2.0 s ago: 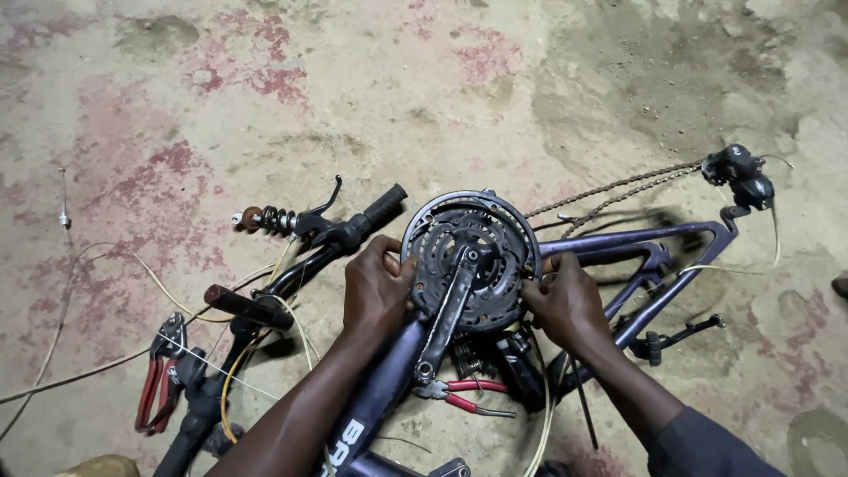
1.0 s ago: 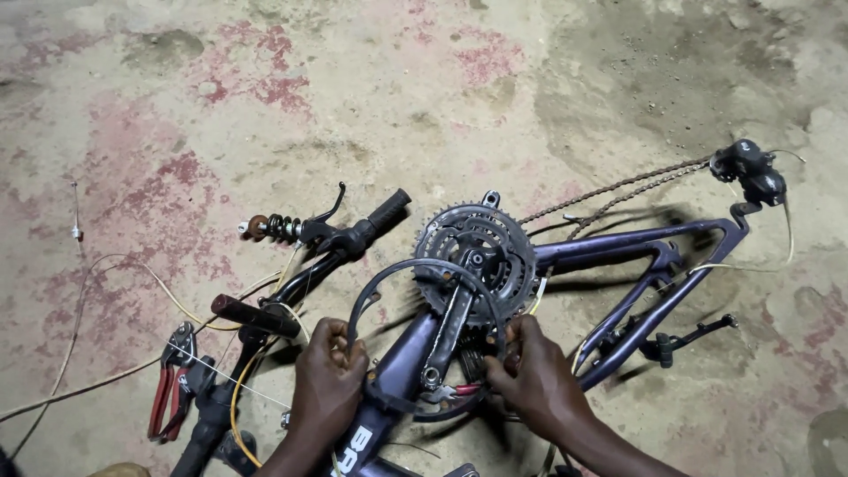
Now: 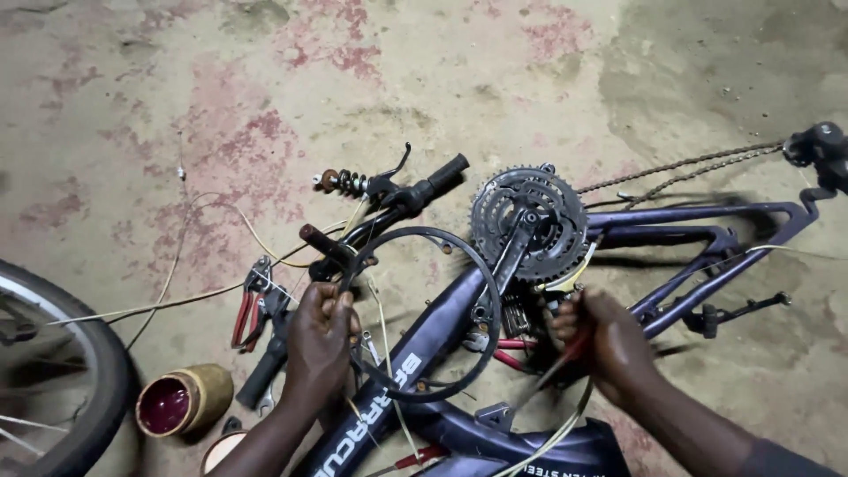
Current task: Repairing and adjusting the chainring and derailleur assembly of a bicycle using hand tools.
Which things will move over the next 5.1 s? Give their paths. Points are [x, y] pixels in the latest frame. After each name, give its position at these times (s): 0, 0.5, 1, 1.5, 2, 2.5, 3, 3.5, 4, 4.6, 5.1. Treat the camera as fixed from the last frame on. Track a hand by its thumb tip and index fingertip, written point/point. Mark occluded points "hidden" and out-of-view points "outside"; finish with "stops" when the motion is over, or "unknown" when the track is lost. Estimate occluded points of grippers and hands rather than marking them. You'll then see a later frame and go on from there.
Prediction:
black chainring guard ring: [419, 314] [432, 354] [472, 405] [502, 401] [497, 379] [504, 359] [494, 365] [499, 332] [485, 349] [496, 395] [483, 421]
red-handled screwdriver: [550, 372] [533, 358] hidden hidden hidden hidden hidden hidden hidden hidden hidden
left hand: [349, 299]/[351, 299] [337, 322]/[342, 326] [337, 370]/[338, 375] [363, 382]/[356, 378] [367, 350]/[365, 354] [345, 335]/[384, 337] [330, 334]/[392, 337] [310, 352]/[404, 340] [284, 329]/[367, 328] [318, 331]/[359, 289] [452, 377]/[464, 290]
right hand: [593, 292]/[575, 300] [575, 340]/[569, 332] [635, 403]/[590, 416] [628, 393]/[594, 409] [632, 373]/[602, 409] [635, 364]/[607, 388] [626, 367]/[591, 385] [629, 361]/[589, 374] [629, 366]/[592, 378] [635, 349]/[604, 379] [603, 360]/[581, 386]

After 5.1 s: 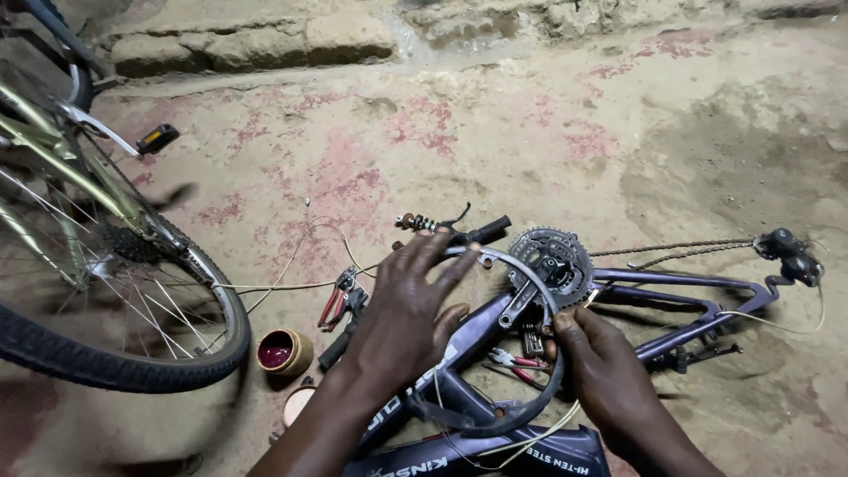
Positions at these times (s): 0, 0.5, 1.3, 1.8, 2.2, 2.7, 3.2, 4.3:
black chainring guard ring: [477, 341] [461, 350] [459, 354] [456, 358] [453, 359] stops
left hand: [461, 307]/[475, 249] [456, 302]/[483, 254] [435, 291]/[472, 240] [420, 289]/[480, 255] [428, 288]/[478, 255] [463, 285]/[471, 250] stops
right hand: [561, 318]/[547, 337] [544, 323]/[530, 344] [544, 327]/[524, 353] [541, 330]/[522, 356] [541, 329]/[520, 353] [537, 329]/[517, 353] [534, 331]/[516, 356] [555, 311]/[504, 349]

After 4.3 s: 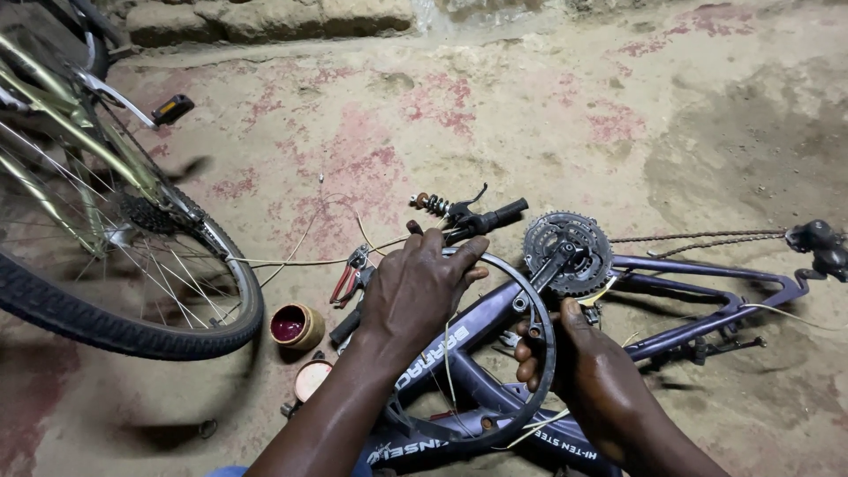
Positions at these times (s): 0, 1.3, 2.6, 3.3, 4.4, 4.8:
black chainring guard ring: [468, 350] [492, 377] [572, 335] [709, 426] outside outside
left hand: [477, 269]/[478, 238] [501, 292]/[508, 262] [576, 286]/[585, 264] [713, 383]/[732, 363] [682, 450]/[689, 439] [675, 458]/[694, 461]
right hand: [577, 298]/[520, 336] [590, 305]/[537, 322] [630, 396]/[657, 341] outside/[737, 475] outside outside

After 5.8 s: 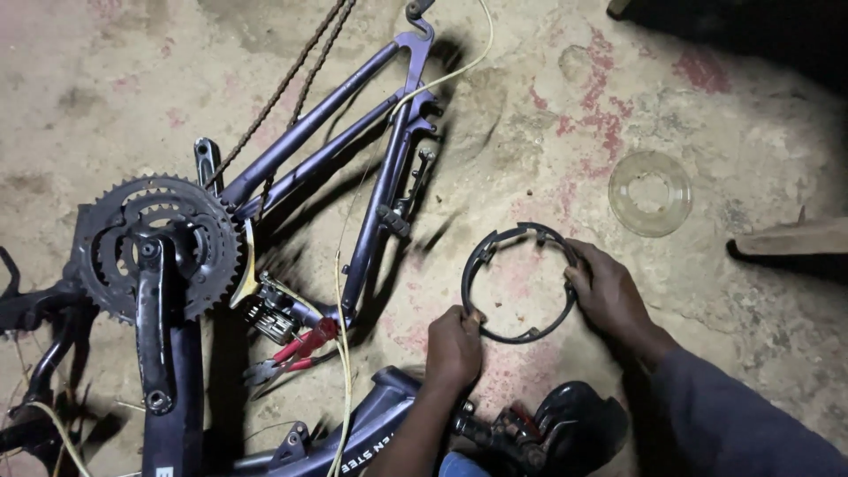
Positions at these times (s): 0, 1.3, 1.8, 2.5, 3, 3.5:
black chainring guard ring: [521, 284] [707, 196] stops
left hand: [475, 315]/[478, 326] [486, 322]/[490, 309] [478, 315]/[481, 316] [467, 326]/[472, 328] [462, 322]/[468, 323] [455, 334]/[464, 342]
right hand: [572, 275]/[572, 245] [550, 274]/[547, 283] [527, 330]/[528, 316] [512, 324]/[510, 312] [505, 335]/[505, 328] [555, 169]/[557, 164]

